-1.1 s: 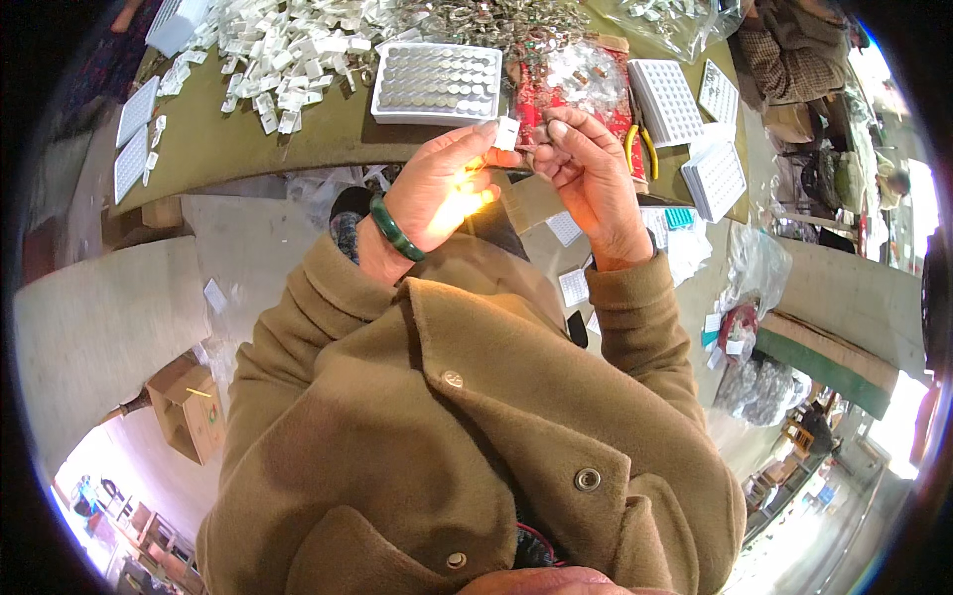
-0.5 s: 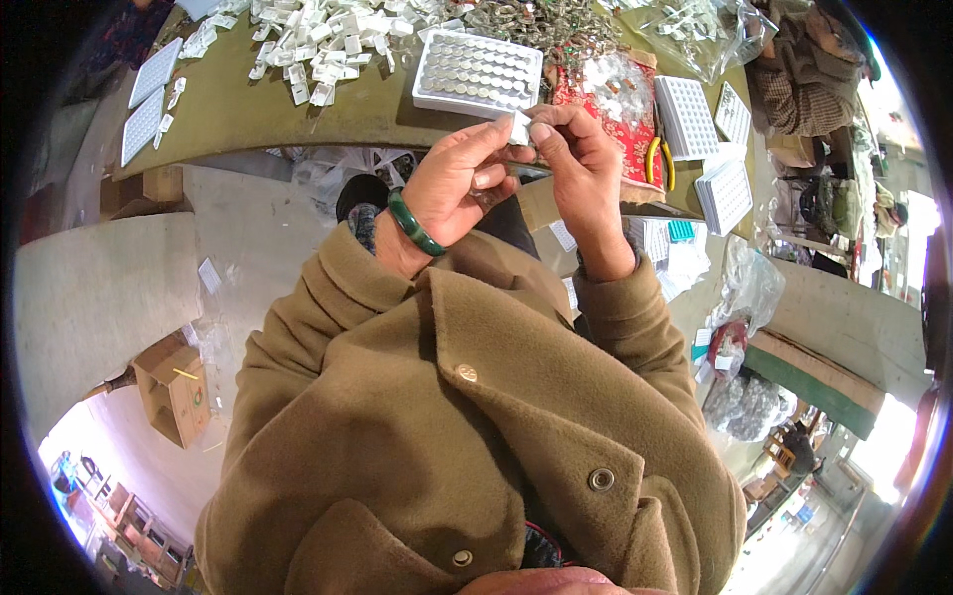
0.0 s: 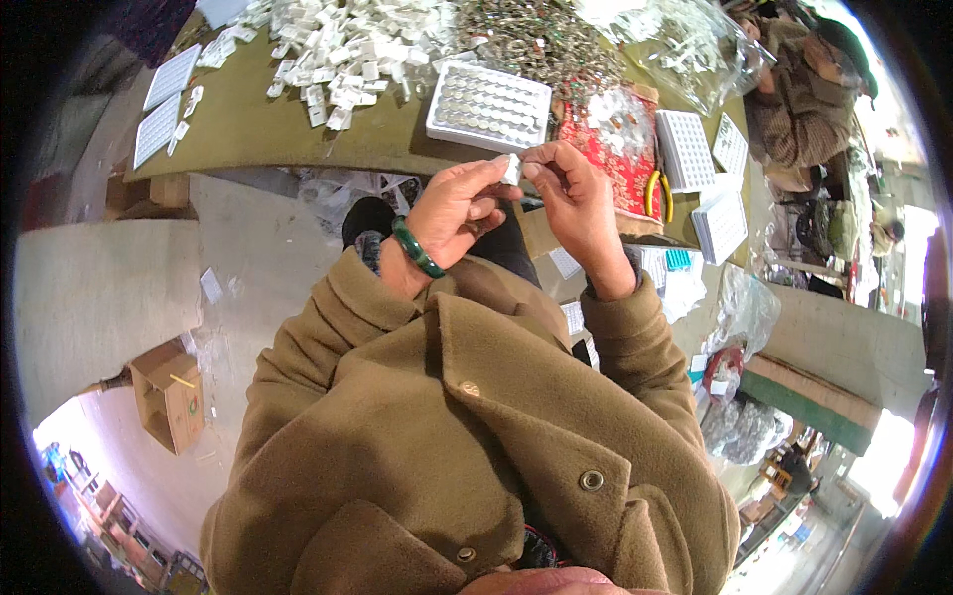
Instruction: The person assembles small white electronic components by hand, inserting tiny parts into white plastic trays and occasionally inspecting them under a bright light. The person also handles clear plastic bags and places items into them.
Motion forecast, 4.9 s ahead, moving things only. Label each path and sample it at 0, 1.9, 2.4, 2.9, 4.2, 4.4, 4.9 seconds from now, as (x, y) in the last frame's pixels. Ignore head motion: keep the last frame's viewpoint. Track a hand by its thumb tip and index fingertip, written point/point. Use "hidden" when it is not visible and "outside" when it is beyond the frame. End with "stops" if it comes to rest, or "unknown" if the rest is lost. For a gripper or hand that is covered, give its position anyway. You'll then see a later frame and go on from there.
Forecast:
white battery case with wired light: (511, 170) hidden (378, 182) (390, 170) hidden hidden (330, 132)
white hinged plastic case: hidden (338, 118) (338, 118) (338, 118) (338, 118) (338, 118) (361, 99)
coiled light wire with green circuit board: hidden (386, 140) (411, 148) (430, 136) (427, 186) (427, 184) (415, 165)
left hand: (498, 159)/(511, 170) (366, 107)/(377, 113) (389, 131)/(398, 138) (426, 147)/(424, 141) (406, 170)/(416, 177) (368, 133)/(369, 131) (363, 113)/(356, 106)
right hand: (532, 169)/(532, 162) (412, 116)/(412, 109) (423, 112)/(411, 95) (439, 140)/(441, 132) (425, 181)/(428, 175) (423, 178)/(430, 175) (414, 152)/(416, 152)

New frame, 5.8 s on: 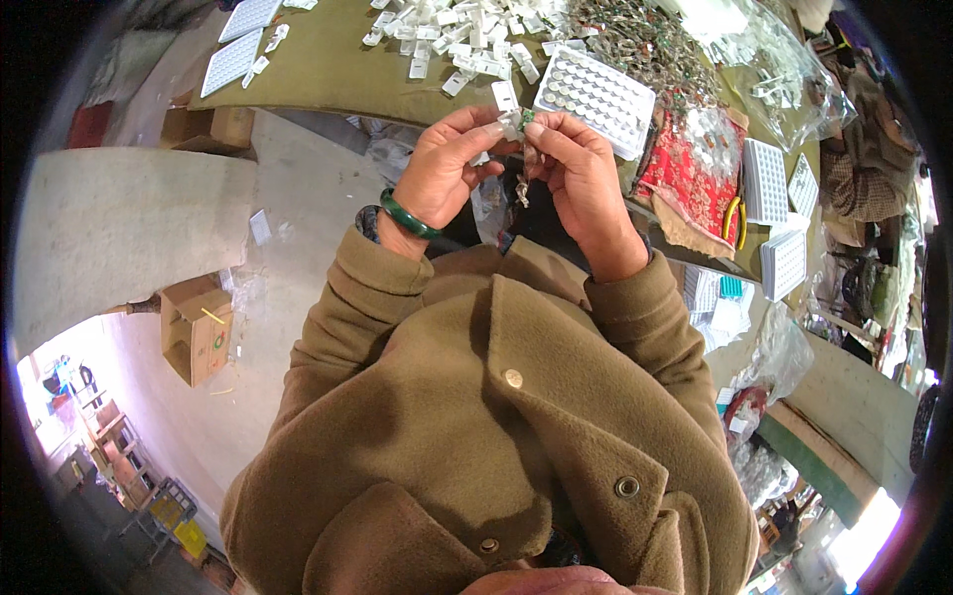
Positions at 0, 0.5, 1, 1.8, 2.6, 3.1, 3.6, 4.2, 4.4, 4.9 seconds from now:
white battery case with wired light: (479, 158) hidden hidden hidden (484, 155) (476, 154) (524, 175) (542, 181) (548, 183) (549, 185)
white hinged plastic case: (509, 113) (511, 109) (545, 110) (540, 112) (512, 107) (511, 104) (556, 131) (586, 154) (589, 142) (591, 144)
coiled light wire with green circuit board: (523, 171) (523, 178) (542, 177) (533, 182) (545, 143) (565, 168) (578, 180) (601, 204) (595, 197) (585, 193)
left hand: (494, 125)/(507, 111) (499, 126)/(505, 107) (529, 131)/(535, 109) (523, 129)/(529, 104) (502, 112)/(521, 109) (489, 106)/(510, 106) (542, 142)/(557, 140) (578, 171)/(586, 169) (580, 157)/(588, 156) (579, 154)/(591, 147)
right hand: (535, 125)/(531, 129) (528, 132)/(527, 134) (542, 137)/(541, 137) (546, 139)/(545, 140) (564, 132)/(573, 121) (558, 135)/(564, 126) (656, 148)/(655, 141) (645, 132)/(641, 117) (639, 133)/(635, 119) (605, 155)/(615, 146)

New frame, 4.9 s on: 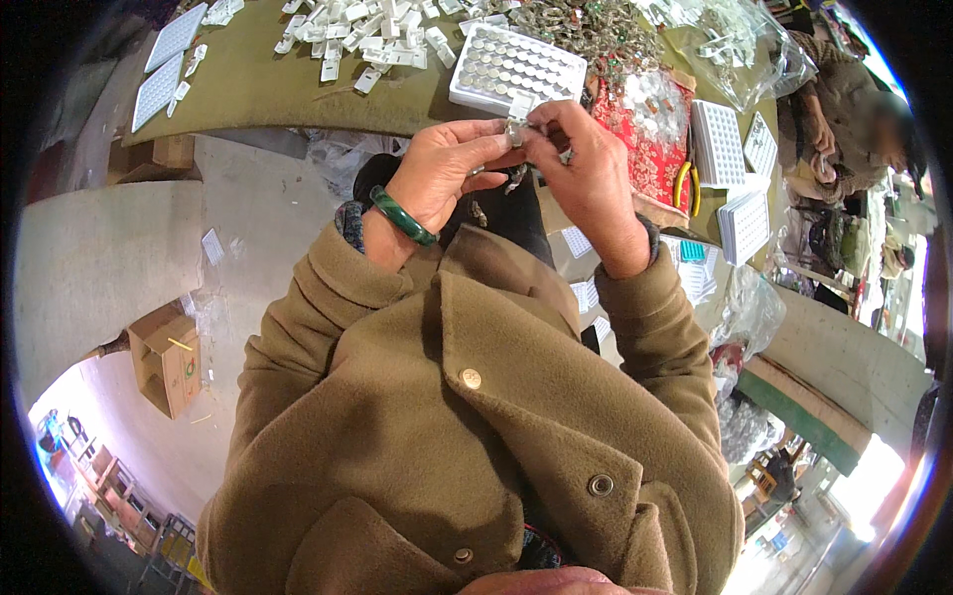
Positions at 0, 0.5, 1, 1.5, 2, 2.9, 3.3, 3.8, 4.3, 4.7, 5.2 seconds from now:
white battery case with wired light: (475, 173) (470, 172) (465, 172) hidden hidden (463, 190) (472, 191) (502, 216) (521, 197) (537, 182) (516, 184)
white hinged plastic case: (517, 123) (500, 127) (496, 121) (505, 119) (509, 126) (508, 144) (507, 147) (541, 188) (558, 172) (577, 149) (550, 144)
coiled light wire with green circuit board: (515, 177) (503, 180) (506, 181) (502, 178) (501, 185) (499, 199) (510, 200) (548, 215) (515, 224) (553, 209) (533, 217)
left hand: (503, 136)/(518, 127) (490, 144)/(503, 143) (489, 132)/(502, 136) (496, 139)/(510, 134) (496, 146)/(502, 126) (479, 141)/(501, 145) (485, 136)/(505, 155) (527, 181)/(541, 189) (548, 157)/(565, 178) (561, 136)/(583, 149) (533, 128)/(558, 143)
right hand: (532, 134)/(542, 123) (520, 149)/(515, 141) (549, 105)/(549, 94) (524, 134)/(522, 118) (521, 136)/(528, 119) (515, 130)/(491, 125) (501, 170)/(498, 121) (572, 193)/(572, 164) (637, 143)/(637, 134) (634, 146)/(630, 131) (568, 141)/(563, 134)

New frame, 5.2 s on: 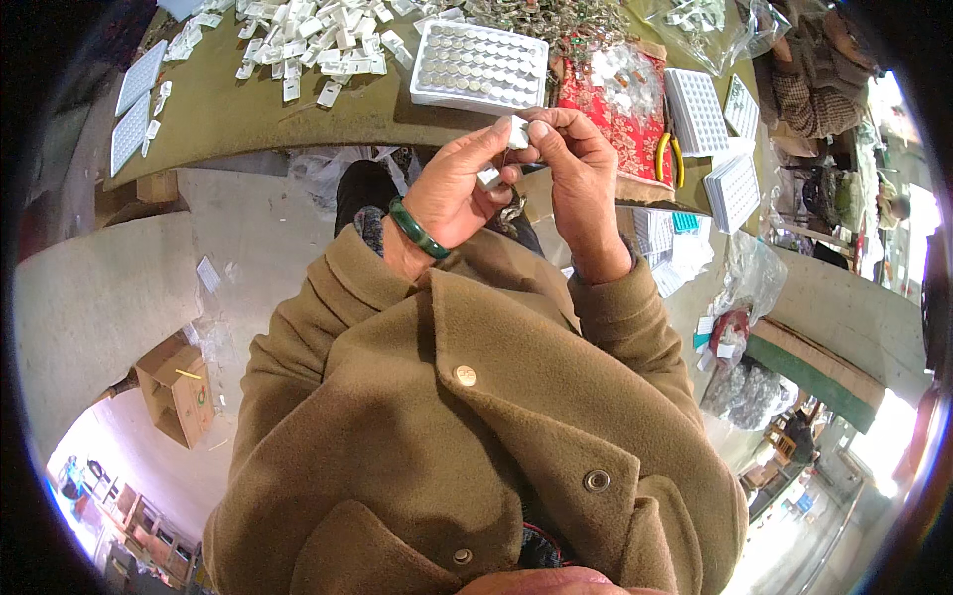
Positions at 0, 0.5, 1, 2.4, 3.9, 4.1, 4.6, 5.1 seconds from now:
white battery case with wired light: (488, 177) (476, 182) (464, 187) (416, 138) hidden hidden hidden hidden
white hinged plastic case: (518, 132) (506, 151) (501, 150) (431, 122) hidden hidden hidden hidden
coiled light wire with green circuit board: (509, 208) (484, 213) hidden (437, 177) hidden hidden hidden hidden
coiled light wire with green circuit board: hidden hidden hidden outside (416, 97) (428, 98) (438, 122) (446, 148)
left hand: (498, 119)/(527, 130) (497, 133)/(509, 145) (493, 136)/(502, 151) (436, 80)/(463, 74) (405, 101)/(411, 102) (422, 103)/(424, 104) (396, 115)/(403, 103) (325, 58)/(325, 51)
right hand: (537, 127)/(531, 121) (523, 144)/(521, 139) (521, 150)/(517, 142) outside (447, 83)/(450, 74) (442, 91)/(444, 87) (471, 83)/(474, 73) (439, 106)/(444, 100)

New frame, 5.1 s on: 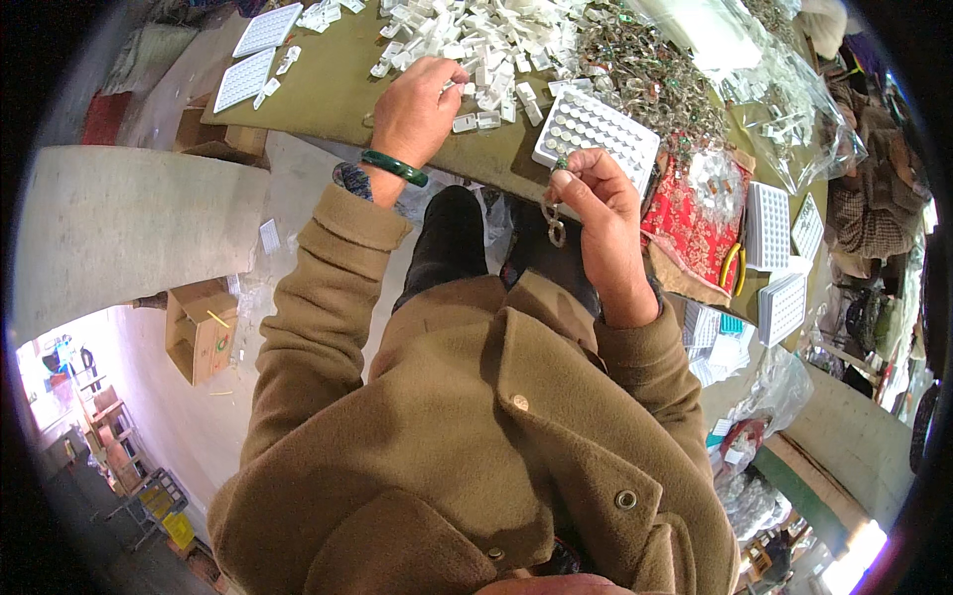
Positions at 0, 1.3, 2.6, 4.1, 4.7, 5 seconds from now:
white battery case with wired light: hidden (477, 214) hidden (521, 243) (530, 248) (522, 236)
white hinged plastic case: hidden (492, 199) hidden (537, 229) (545, 237) (538, 226)
white hinged plastic case: hidden (525, 157) (544, 151) (570, 183) (579, 195) (575, 178)
coiled light wire with green circuit board: (555, 213) (549, 232) (542, 229) (582, 240) (583, 249) (577, 236)
left hand: (462, 88)/(463, 81) (511, 155)/(522, 154) (531, 166)/(536, 156) (559, 199)/(574, 198) (574, 211)/(583, 208) (563, 194)/(575, 193)
right hand: (559, 173)/(565, 169) (559, 173)/(555, 170) (545, 178)/(545, 171) (648, 180)/(649, 171) (627, 168)/(620, 153) (622, 168)/(623, 157)

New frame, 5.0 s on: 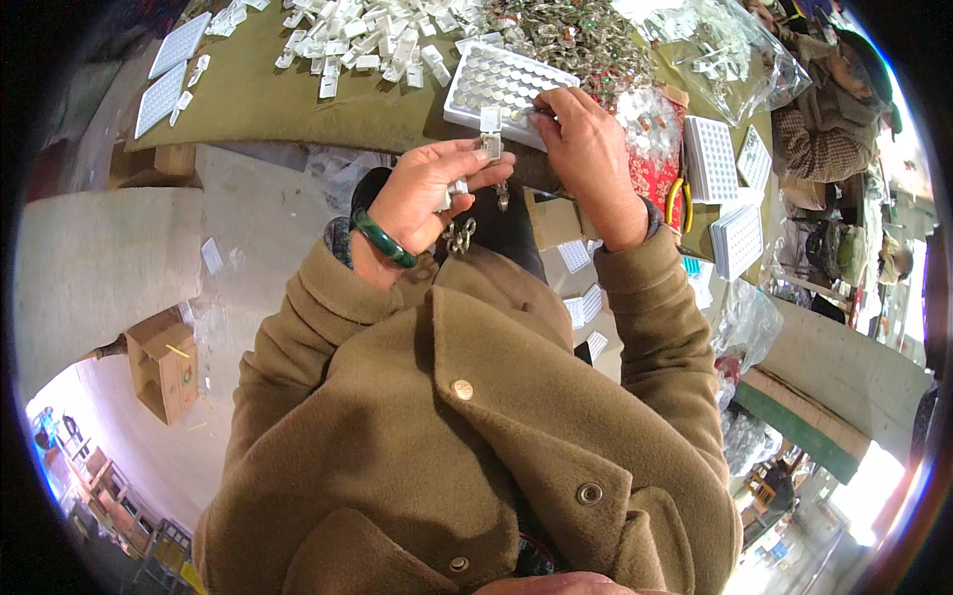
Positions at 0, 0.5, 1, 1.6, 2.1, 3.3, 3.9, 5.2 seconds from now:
white hinged plastic case: (491, 132) (488, 136) (481, 139) (473, 126) (475, 135) (483, 145) (482, 155) (503, 161)
coiled light wire with green circuit board: (463, 234) (446, 231) (447, 233) (445, 231) (444, 237) (469, 255) (483, 255) hidden
coiled light wire with green circuit board: (502, 192) (480, 193) (493, 191) (479, 189) (471, 199) (481, 206) (490, 203) (474, 223)
left hand: (481, 150)/(494, 148) (477, 154)/(490, 143) (470, 147)/(481, 148) (467, 145)/(479, 142) (465, 154)/(477, 148) (455, 149)/(479, 152) (459, 146)/(481, 164) (495, 159)/(514, 167)
right hand: (542, 115)/(542, 104) (504, 152)/(507, 142) (527, 125)/(525, 116) (535, 118)/(536, 104) (492, 153)/(489, 143) (494, 133)/(467, 135) (488, 179)/(482, 134) (607, 159)/(615, 150)

